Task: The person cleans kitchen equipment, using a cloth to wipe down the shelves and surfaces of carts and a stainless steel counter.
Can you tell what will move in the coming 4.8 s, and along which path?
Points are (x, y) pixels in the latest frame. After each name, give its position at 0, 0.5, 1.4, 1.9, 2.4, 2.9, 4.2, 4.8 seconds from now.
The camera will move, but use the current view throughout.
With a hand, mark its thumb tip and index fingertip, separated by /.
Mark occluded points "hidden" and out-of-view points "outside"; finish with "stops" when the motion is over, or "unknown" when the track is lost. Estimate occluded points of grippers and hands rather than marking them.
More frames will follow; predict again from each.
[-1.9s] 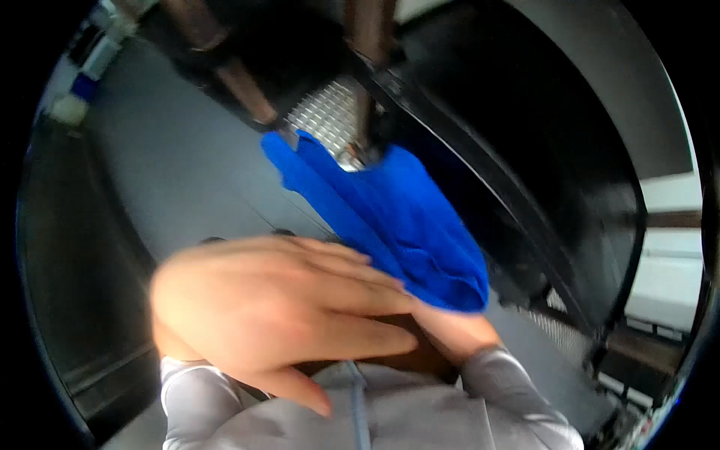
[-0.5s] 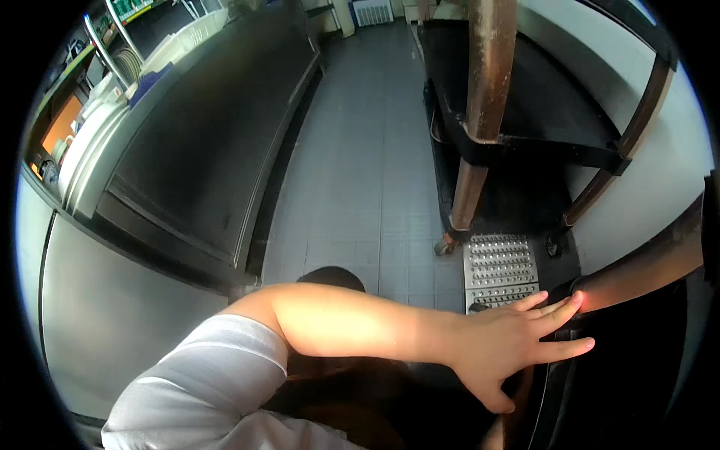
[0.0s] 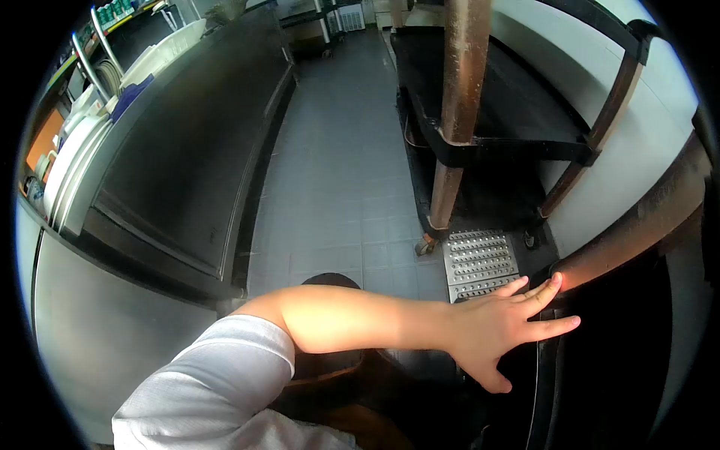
right hand: (464, 357)/(476, 345) (473, 364)/(485, 353) (493, 437)/(495, 436) (453, 426)/(452, 430) unknown

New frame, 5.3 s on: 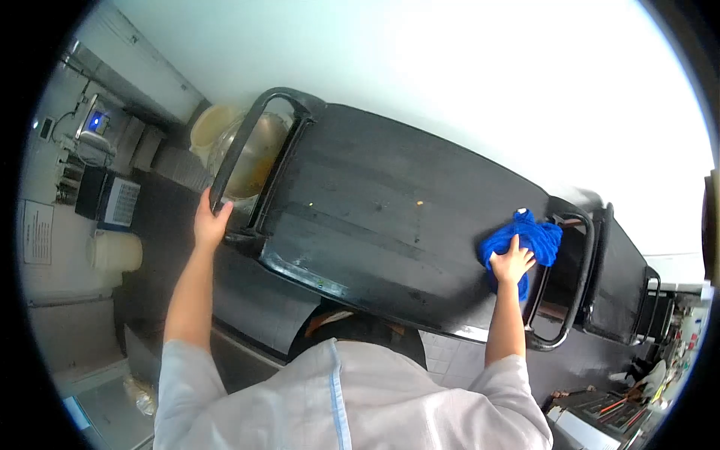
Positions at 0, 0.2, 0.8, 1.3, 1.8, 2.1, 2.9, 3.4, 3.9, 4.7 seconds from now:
blue cleaning cloth: (520, 242) (455, 210) (301, 152) (435, 141) (363, 158) (289, 194) (191, 108) (256, 57) (307, 235) (309, 237)
left hand: (228, 202)/(211, 186) (230, 199)/(210, 182) (224, 199)/(206, 179) (225, 194)/(210, 178) (225, 190)/(209, 174) (224, 191)/(209, 176) (227, 197)/(210, 180) (226, 195)/(210, 178) (208, 203)/(193, 187) (209, 204)/(193, 188)
right hand: (492, 251)/(519, 233) (418, 226)/(439, 197) (288, 181)/(286, 170) (469, 126)/(485, 106) (355, 160)/(360, 144) (297, 218)/(280, 197) (173, 62)/(197, 59) outside (280, 267)/(273, 249) (288, 251)/(273, 237)

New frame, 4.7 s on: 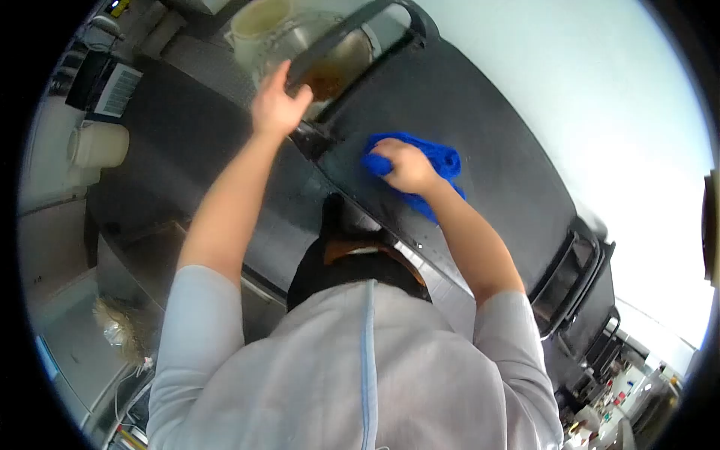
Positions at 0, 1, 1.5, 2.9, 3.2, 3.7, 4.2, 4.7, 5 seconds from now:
blue cleaning cloth: (419, 166) (566, 50) (489, 124) (489, 124) (489, 124) (510, 136) (566, 112) (389, 104) (222, 151)
left hand: (306, 86)/(288, 59) (326, 86)/(310, 58) (323, 84)/(309, 56) (324, 86)/(311, 59) (323, 86)/(311, 59) (325, 86)/(310, 57) (535, 100)/(534, 84) (380, 84)/(400, 50) (55, 208)/(68, 149)

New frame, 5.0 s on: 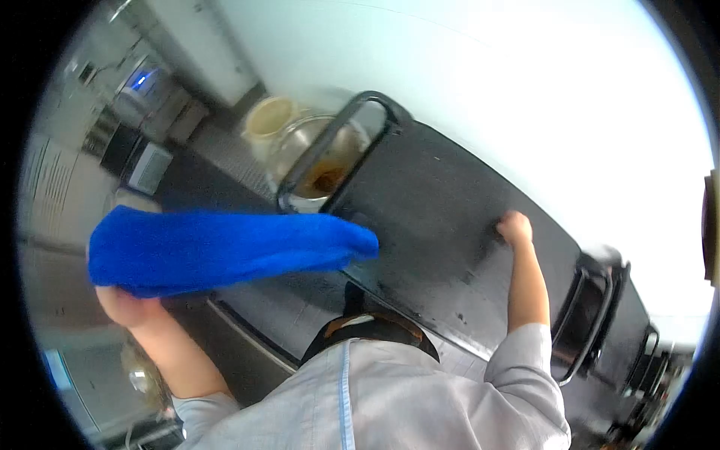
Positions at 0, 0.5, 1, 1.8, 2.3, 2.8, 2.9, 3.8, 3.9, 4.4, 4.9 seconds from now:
blue cleaning cloth: (219, 250) (161, 290) (217, 244) (206, 270) (410, 239) (549, 273) (548, 270) (556, 342) (541, 352) (443, 217) (461, 258)
left hand: (100, 270)/(109, 237) (132, 287)/(130, 262) (157, 242)/(158, 225) (187, 262)/(186, 255) (365, 295)/(393, 255) (316, 193)/(296, 160) (316, 193)/(296, 160) (314, 186)/(297, 159) (314, 187)/(297, 159) (311, 189)/(295, 159) (470, 246)/(482, 218)
right hand: (504, 225)/(506, 222) (424, 164)/(422, 159) (437, 190)/(440, 180) (373, 148)/(373, 136) (444, 243)/(434, 216) (548, 286)/(564, 293) (551, 276)/(555, 284) (544, 355)/(547, 351) (540, 349)/(545, 346) (485, 262)/(480, 247) (491, 245)/(505, 186)

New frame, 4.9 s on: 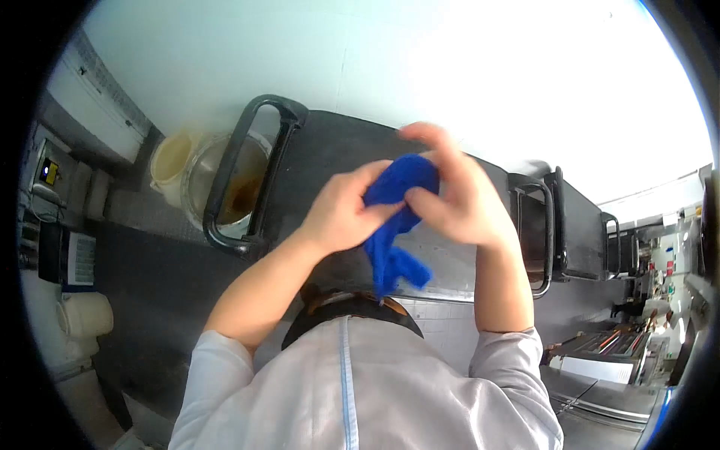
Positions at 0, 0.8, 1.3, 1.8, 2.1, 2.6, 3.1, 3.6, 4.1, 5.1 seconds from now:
blue cleaning cloth: (394, 216) (502, 184) (265, 319) (352, 143) (538, 177) (326, 141) (285, 115) (248, 179) (313, 131) (307, 232)
left hand: (398, 203)/(398, 174) (291, 205)/(292, 191) (214, 314)/(226, 293) (224, 374)/(218, 351) (229, 333)/(223, 315) (206, 299)/(209, 295) (215, 357)/(217, 354) (222, 356)/(222, 352) (228, 356)/(228, 351) (223, 332)/(223, 328)
right hand: (417, 194)/(410, 136) (514, 176)/(508, 171) (325, 308)/(280, 309) (397, 147)/(389, 144) (536, 152)/(536, 149) (343, 124)/(340, 108) (299, 125)/(291, 96) (316, 149)/(299, 141) (316, 111)/(308, 88) (383, 208)/(357, 207)

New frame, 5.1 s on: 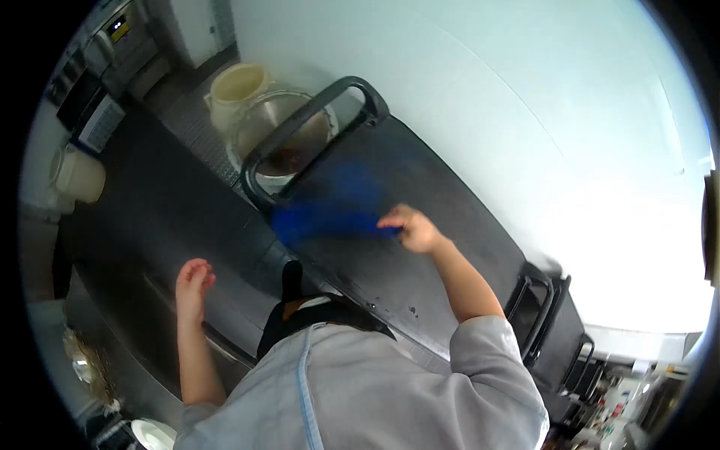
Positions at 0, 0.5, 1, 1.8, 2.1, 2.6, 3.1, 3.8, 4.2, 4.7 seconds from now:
blue cleaning cloth: (332, 216) (507, 305) (292, 197) (449, 363) (406, 397) (454, 407) (410, 397) (418, 332) (302, 249) (494, 315)
left hand: (203, 266)/(205, 262) (220, 224)/(222, 216) (279, 205)/(285, 194) (366, 272)/(379, 262) (387, 387)/(411, 380) (412, 439)/(415, 430) (376, 382)/(384, 376) (263, 165)/(250, 140) (258, 169)/(255, 144) (260, 169)/(257, 142)
right hand: (411, 231)/(389, 217) (490, 324)/(500, 320) (326, 236)/(311, 222) (436, 385)/(442, 385) (437, 419)/(440, 411) (484, 425)/(457, 401) (451, 406)/(443, 403) (394, 338)/(407, 330) (296, 269)/(302, 251) (500, 297)/(500, 294)

